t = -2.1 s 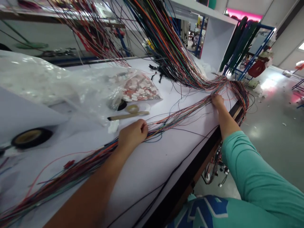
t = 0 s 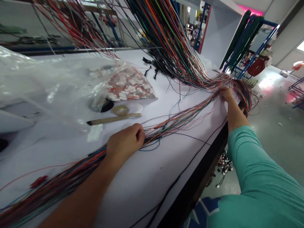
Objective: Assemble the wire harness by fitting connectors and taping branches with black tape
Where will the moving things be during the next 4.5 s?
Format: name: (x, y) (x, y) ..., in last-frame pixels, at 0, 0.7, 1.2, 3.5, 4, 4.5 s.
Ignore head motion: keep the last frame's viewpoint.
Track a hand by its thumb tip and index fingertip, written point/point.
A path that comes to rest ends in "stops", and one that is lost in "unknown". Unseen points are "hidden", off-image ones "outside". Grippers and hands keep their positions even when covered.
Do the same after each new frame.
multicolored wire bundle: (154, 132) (154, 132) (154, 133) (157, 129) (157, 127) (146, 131)
orange wire branch: hidden hidden hidden (225, 99) (227, 98) (217, 109)
left hand: (141, 131)/(140, 134) (140, 131)/(139, 135) (140, 132)/(140, 134) (142, 126)/(141, 128) (142, 127)/(143, 125) (102, 165)/(82, 144)

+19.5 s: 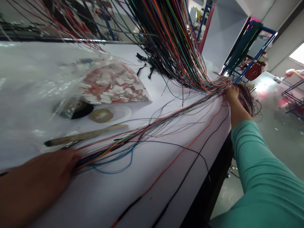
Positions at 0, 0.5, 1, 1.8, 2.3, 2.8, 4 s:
multicolored wire bundle: (123, 141) (124, 141) (127, 138) (127, 134) (130, 131) (134, 132) (127, 134)
thin pink wire branch: hidden hidden (205, 111) (213, 113) (201, 122) (190, 116) (210, 120)
right hand: (225, 92)/(223, 93) (228, 93)/(225, 92) (214, 100)/(212, 101) (224, 103)/(222, 104) (212, 113)/(213, 116) (203, 112)/(201, 113) (234, 124)/(234, 126)

